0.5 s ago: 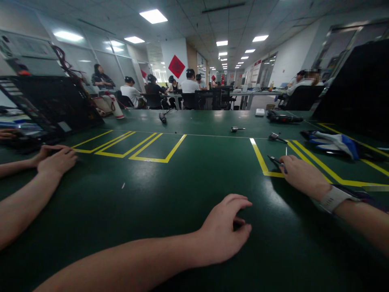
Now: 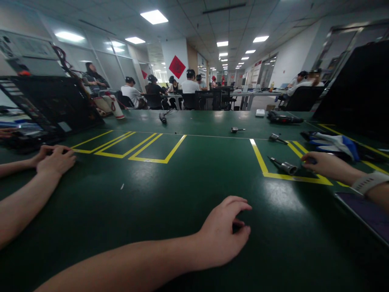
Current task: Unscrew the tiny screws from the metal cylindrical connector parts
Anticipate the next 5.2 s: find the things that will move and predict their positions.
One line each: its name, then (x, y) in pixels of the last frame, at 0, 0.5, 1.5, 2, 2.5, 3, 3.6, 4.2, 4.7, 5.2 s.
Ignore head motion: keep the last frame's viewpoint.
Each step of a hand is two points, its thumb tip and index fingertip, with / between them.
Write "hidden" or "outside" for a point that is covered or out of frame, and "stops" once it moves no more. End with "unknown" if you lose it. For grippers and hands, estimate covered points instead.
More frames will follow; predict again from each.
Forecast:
purple-handled screwdriver: hidden hidden (233, 156) (241, 155) hidden hidden (228, 164) (227, 160) (244, 152) (249, 149)
metal cylindrical connector: (286, 167) (286, 167) (286, 167) (286, 167) (286, 167) (286, 167) (286, 167) (286, 167) (262, 159) (245, 153)
metal cylindrical connector: (275, 138) (275, 138) (275, 138) (275, 138) (273, 138) (240, 142) (215, 166) (205, 176) stops
tiny dark screw cluster: (303, 165) (298, 162) hidden hidden (226, 179) stops
left hand: (250, 233)/(255, 210) (249, 230)/(255, 211) (247, 231)/(254, 216) (247, 233)/(254, 218) (250, 234)/(255, 218) (248, 234)/(257, 219) (212, 178)/(204, 159) (206, 178)/(209, 169) stops
right hand: (300, 164)/(300, 161) (293, 163)/(293, 159) (231, 162)/(229, 160) (234, 160)/(233, 160) (275, 141)/(276, 139) (239, 143)/(239, 140) (222, 169)/(221, 166) (219, 161)/(218, 156) (236, 157)/(233, 154) (243, 154)/(243, 150)

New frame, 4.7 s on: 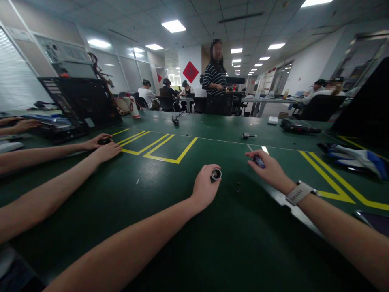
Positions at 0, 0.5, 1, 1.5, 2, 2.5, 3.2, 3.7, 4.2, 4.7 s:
purple-handled screwdriver: (257, 159) (262, 156) (285, 166) (249, 179) (280, 211) (293, 213) (301, 219) (279, 234) (280, 237) (312, 229)
metal cylindrical connector: (263, 161) (258, 160) (281, 173) (274, 153) stops
metal cylindrical connector: (216, 174) (217, 176) (218, 177) (215, 177) (223, 179) (233, 188) (236, 191) (238, 194) (239, 197) (244, 202)
left hand: (217, 179)/(220, 170) (219, 179)/(223, 171) (220, 181)/(224, 172) (218, 182)/(222, 171) (225, 186)/(224, 170) (234, 196)/(235, 179) (235, 198)/(236, 182) (240, 200)/(240, 186) (238, 202)/(242, 188) (240, 211)/(257, 202)
right hand: (249, 163)/(245, 160) (255, 161)/(256, 157) (282, 173)/(277, 166) (243, 184)/(240, 179) (270, 214)/(258, 204) (273, 200)/(272, 220) (280, 206)/(272, 220) (262, 228)/(251, 220) (262, 232)/(251, 228) (281, 208)/(291, 235)

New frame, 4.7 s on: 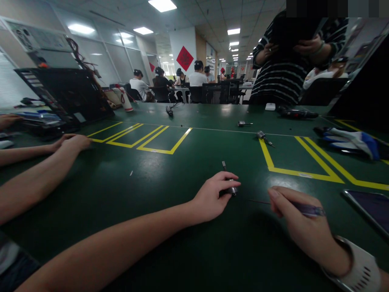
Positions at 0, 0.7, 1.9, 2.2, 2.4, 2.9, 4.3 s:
purple-handled screwdriver: (295, 208) (283, 207) (260, 225) (260, 228) (259, 229) (258, 229) (276, 209)
metal cylindrical connector: (231, 187) (224, 176) (227, 184) (227, 185) (227, 185) (226, 185) (227, 180)
left hand: (229, 196)/(245, 186) (226, 181)/(229, 168) (230, 188)/(232, 175) (229, 186)/(231, 177) (229, 187)/(231, 177) (229, 187)/(233, 178) (230, 183)/(229, 170)
right hand: (266, 190)/(275, 214) (257, 193)/(263, 218) (243, 215)/(240, 219) (243, 217)/(240, 223) (243, 218)/(238, 222) (242, 217)/(237, 222) (254, 195)/(261, 219)

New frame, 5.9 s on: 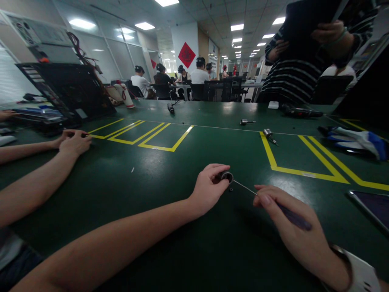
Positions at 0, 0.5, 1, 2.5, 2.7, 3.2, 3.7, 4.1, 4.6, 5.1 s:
purple-handled screwdriver: (281, 209) (270, 196) (283, 204) (281, 218) (260, 202) (257, 199) (262, 194) (270, 181) (246, 177) (244, 172)
metal cylindrical connector: (226, 178) (226, 170) (226, 172) (229, 182) (234, 183) (241, 190) (235, 186) (213, 166) (213, 168) (214, 170)
left hand: (228, 181)/(231, 168) (229, 174)/(225, 164) (228, 178)/(228, 164) (228, 180)/(236, 175) (235, 190)/(239, 171) (246, 207)/(251, 181) (229, 191)/(238, 181) (218, 172)/(216, 163) (221, 172)/(216, 171) (216, 171)/(216, 172)
right hand: (259, 199)/(254, 207) (252, 185)/(249, 201) (260, 190)/(264, 214) (259, 211)/(254, 215) (246, 210)/(245, 196) (254, 204)/(246, 199) (248, 196)/(244, 189) (256, 173)/(252, 176) (235, 176)/(234, 179) (232, 171)/(230, 175)

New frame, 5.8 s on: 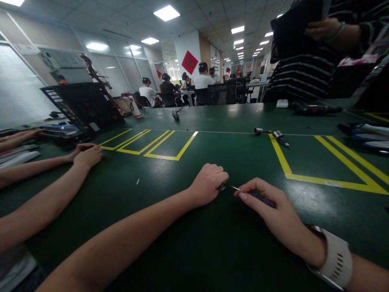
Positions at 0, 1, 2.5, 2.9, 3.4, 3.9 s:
purple-handled screwdriver: (255, 195) (249, 187) (257, 185) (264, 188) (266, 187) (268, 185)
metal cylindrical connector: (222, 185) (220, 182) (218, 176) (220, 181) stops
left hand: (220, 182)/(222, 185) (222, 182)/(223, 184) (224, 180)/(221, 178) (229, 188)/(229, 184) (229, 186)/(228, 182) (229, 187)/(229, 180)
right hand: (240, 194)/(238, 197) (245, 183)/(242, 187) (254, 181)/(253, 185) (252, 184)/(251, 189) (257, 181)/(259, 185) (260, 178)/(259, 180)

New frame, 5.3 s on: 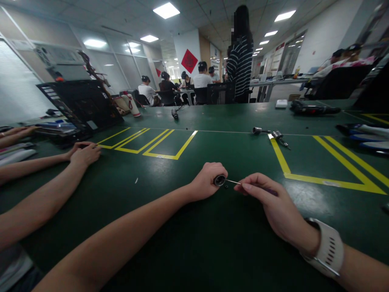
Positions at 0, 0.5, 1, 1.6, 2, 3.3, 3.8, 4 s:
purple-handled screwdriver: (247, 185) (245, 183) (245, 183) (257, 186) (261, 187) (248, 182) stops
left hand: (221, 181)/(223, 184) (220, 180)/(222, 183) (217, 179)/(222, 181) (217, 180)/(221, 181) (219, 178)/(222, 173) (221, 182)/(226, 180) stops
right hand: (243, 184)/(239, 187) (244, 181)/(240, 184) (244, 182)/(242, 186) (248, 181)/(248, 186) (252, 182)/(251, 187) (246, 179)/(244, 183) stops

